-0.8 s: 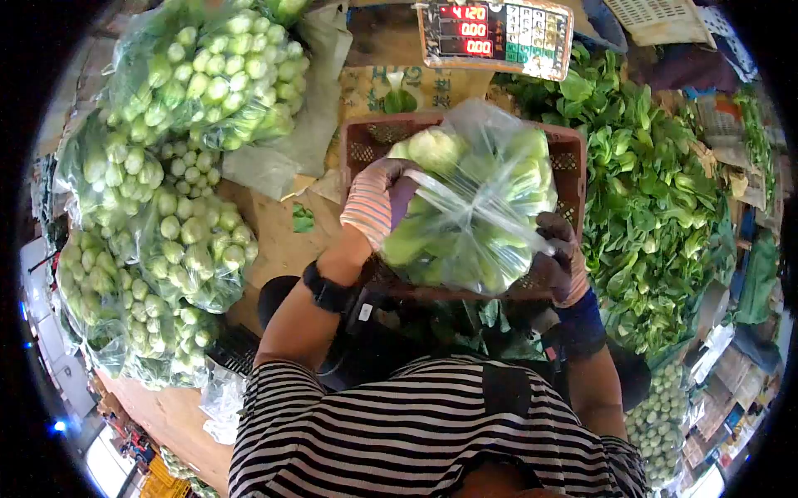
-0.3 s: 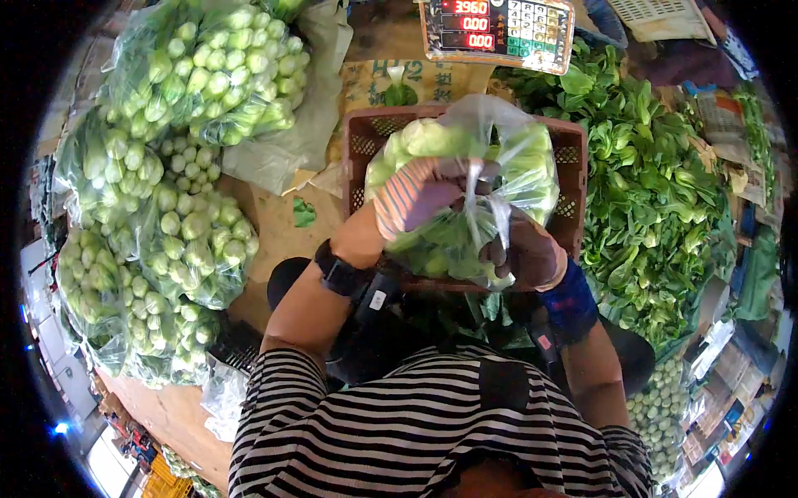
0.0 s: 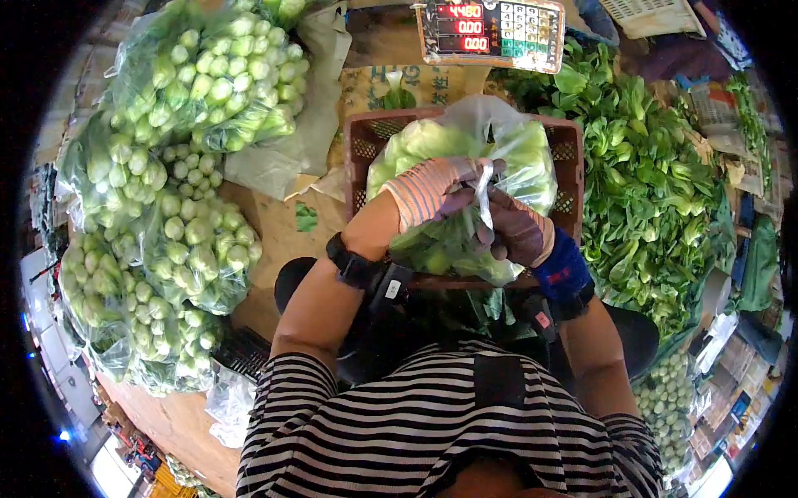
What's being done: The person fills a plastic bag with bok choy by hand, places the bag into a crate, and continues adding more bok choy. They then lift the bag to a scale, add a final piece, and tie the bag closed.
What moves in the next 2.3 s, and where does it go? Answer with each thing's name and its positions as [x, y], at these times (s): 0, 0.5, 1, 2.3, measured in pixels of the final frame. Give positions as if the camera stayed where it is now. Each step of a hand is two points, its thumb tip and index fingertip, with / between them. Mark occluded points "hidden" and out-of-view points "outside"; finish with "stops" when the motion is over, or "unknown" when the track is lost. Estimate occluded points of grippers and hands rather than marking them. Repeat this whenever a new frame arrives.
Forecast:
left hand: [476, 188]/[490, 173] [481, 204]/[496, 179] [474, 201]/[483, 185] [460, 236]/[455, 232]
right hand: [482, 210]/[463, 191] [485, 214]/[475, 203] [485, 195]/[480, 194] [510, 148]/[509, 115]

